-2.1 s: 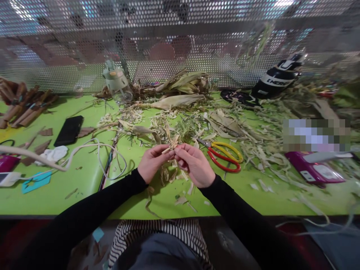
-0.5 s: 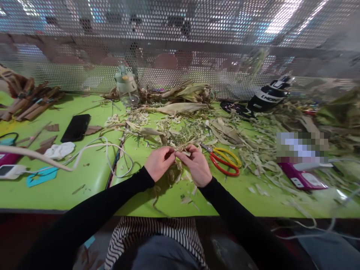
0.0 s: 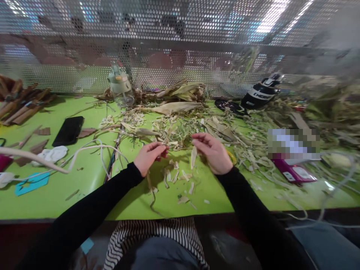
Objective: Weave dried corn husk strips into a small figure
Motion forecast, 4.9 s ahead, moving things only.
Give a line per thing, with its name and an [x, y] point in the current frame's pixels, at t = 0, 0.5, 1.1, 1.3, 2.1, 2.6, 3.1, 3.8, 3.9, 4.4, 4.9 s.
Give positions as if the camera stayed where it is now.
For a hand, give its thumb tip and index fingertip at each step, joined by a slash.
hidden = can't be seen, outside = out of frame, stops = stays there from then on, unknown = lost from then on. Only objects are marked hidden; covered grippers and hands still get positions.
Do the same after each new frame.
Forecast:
small woven corn husk figure: [169, 146] [159, 137] [156, 131] [153, 132] [151, 127] [163, 119] [161, 105] [189, 117] [204, 128] [186, 141] [173, 148]
tangle of green string: [181, 132] [181, 132] [164, 137] [187, 120] [219, 86] [218, 45] [263, 46] [225, 91] [224, 89] [191, 124] [186, 133]
left hand: [167, 145]/[166, 149] [161, 138]/[159, 142] [155, 133]/[153, 137] [153, 131]/[150, 135] [147, 126]/[147, 131] [162, 122]/[162, 126] [160, 109]/[157, 113] [187, 120]/[180, 122] [210, 131]/[200, 133] [187, 145]/[182, 145] [176, 148]/[173, 152]
right hand: [192, 141]/[192, 138] [208, 143]/[209, 145] [170, 147]/[165, 142] [191, 127]/[186, 124] [222, 96]/[223, 92] [218, 62]/[220, 51] [248, 59]/[261, 58] [222, 100]/[228, 100] [221, 92]/[226, 91] [183, 123]/[183, 125] [180, 113]/[181, 107]

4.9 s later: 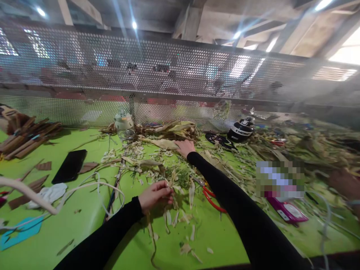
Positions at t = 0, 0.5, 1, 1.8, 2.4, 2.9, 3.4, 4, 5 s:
small woven corn husk figure: [170, 187] [170, 187] [173, 190] [172, 186] [168, 177] [154, 169] [165, 181] [165, 184] [158, 166]
bunch of dried corn husks: [178, 130] [178, 131] [182, 143] [181, 136] [182, 141] stops
left hand: [173, 188]/[170, 191] [173, 188]/[170, 191] [174, 189]/[170, 191] [172, 187]/[168, 189] [166, 181]/[165, 180] [153, 167]/[152, 167] [167, 177]/[160, 180] [165, 191]/[166, 196] [153, 169]/[153, 171]
right hand: [174, 148]/[175, 142] [175, 133]/[179, 124] [172, 156]/[173, 150] [180, 144]/[179, 139] [174, 177]/[173, 179] [191, 171]/[191, 166] [170, 185]/[168, 185] [168, 185]/[169, 188] [178, 175]/[177, 164]

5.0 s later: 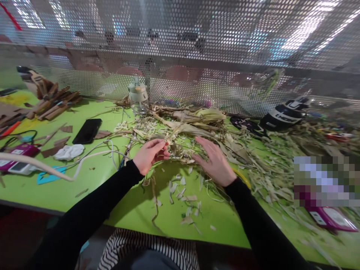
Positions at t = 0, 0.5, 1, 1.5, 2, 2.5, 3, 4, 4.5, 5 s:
small woven corn husk figure: [170, 140] [185, 155] [185, 155] [173, 153] [177, 156] [191, 169] [177, 155] [178, 156] [178, 157] [176, 160]
left hand: [165, 142]/[164, 144] [176, 157]/[178, 159] [179, 160]/[178, 162] [169, 151]/[169, 154] [173, 154]/[173, 156] [183, 167]/[182, 170] [173, 154]/[171, 157] [174, 158]/[171, 160] [177, 158]/[173, 160] [176, 163]/[171, 165]
right hand: [192, 152]/[192, 142] [189, 151]/[188, 158] [190, 150]/[187, 155] [181, 165]/[175, 165] [177, 165]/[174, 171] [188, 157]/[186, 165] [183, 160]/[183, 166] [185, 160]/[183, 157] [181, 161]/[179, 158] [179, 162]/[180, 161]

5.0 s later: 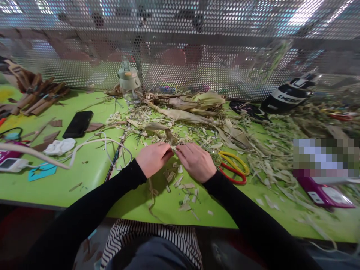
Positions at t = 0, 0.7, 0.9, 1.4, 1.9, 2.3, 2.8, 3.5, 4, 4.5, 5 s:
small woven corn husk figure: [173, 149] [172, 148] [172, 151] [176, 157] [175, 156] [176, 155] [177, 154] [175, 155] [175, 154] [179, 151] [180, 152]
left hand: [173, 152]/[168, 155] [173, 145]/[169, 149] [175, 149]/[169, 152] [176, 162]/[173, 159] [177, 160]/[172, 157] [176, 162]/[174, 160] [176, 157]/[172, 155] [175, 157]/[168, 153] [176, 157]/[173, 150] [173, 155]/[177, 151] [174, 156]/[181, 151]
right hand: [177, 151]/[177, 150] [176, 153]/[175, 152] [175, 156]/[176, 157] [178, 159]/[179, 160] [176, 157]/[177, 161] [178, 154]/[178, 153] [181, 154]/[182, 155] [177, 157]/[178, 158] [177, 157]/[177, 156] [179, 153]/[178, 155] [181, 155]/[178, 156]

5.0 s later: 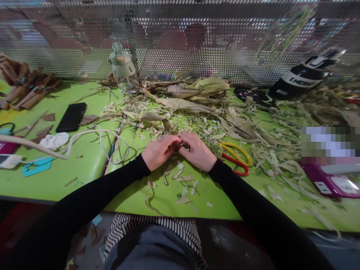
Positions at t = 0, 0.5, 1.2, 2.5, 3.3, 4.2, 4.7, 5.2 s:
small woven corn husk figure: [179, 143] [171, 138] [174, 139] [176, 143] [175, 145] [174, 141] stops
left hand: [173, 148]/[180, 142] [168, 139]/[168, 135] [172, 137]/[170, 139] [173, 145]/[173, 144] [173, 144]/[172, 144] [172, 142]/[171, 141] [178, 145]/[174, 144] [173, 142]/[170, 144]

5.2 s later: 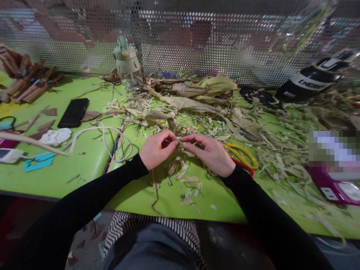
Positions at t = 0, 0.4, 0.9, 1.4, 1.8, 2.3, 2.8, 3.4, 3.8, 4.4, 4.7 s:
small woven corn husk figure: [179, 142] [176, 140] [184, 142] [184, 149] [179, 140] [185, 140] [182, 139] [179, 135] [179, 133] [178, 130] [177, 129]
scissors with red and yellow handles: [241, 158] [241, 158] [241, 158] [241, 158] [241, 158] [241, 158] [237, 159] [249, 151] [263, 151] [211, 175] [214, 176]
left hand: [178, 142]/[175, 144] [171, 137]/[168, 139] [174, 138]/[167, 138] [180, 144]/[175, 146] [183, 141]/[182, 132] [185, 144]/[184, 137] [176, 133]/[169, 132] [174, 130]/[167, 131] [171, 128]/[168, 128] [173, 133]/[173, 124] [173, 134]/[171, 125]
right hand: [184, 144]/[181, 143] [189, 152]/[189, 159] [200, 140]/[200, 149] [192, 144]/[196, 153] [186, 151]/[185, 153] [181, 159]/[181, 160] [238, 162]/[234, 153] [252, 158]/[250, 147] [248, 158]/[257, 150] [204, 180]/[210, 180] [210, 184]/[210, 182]

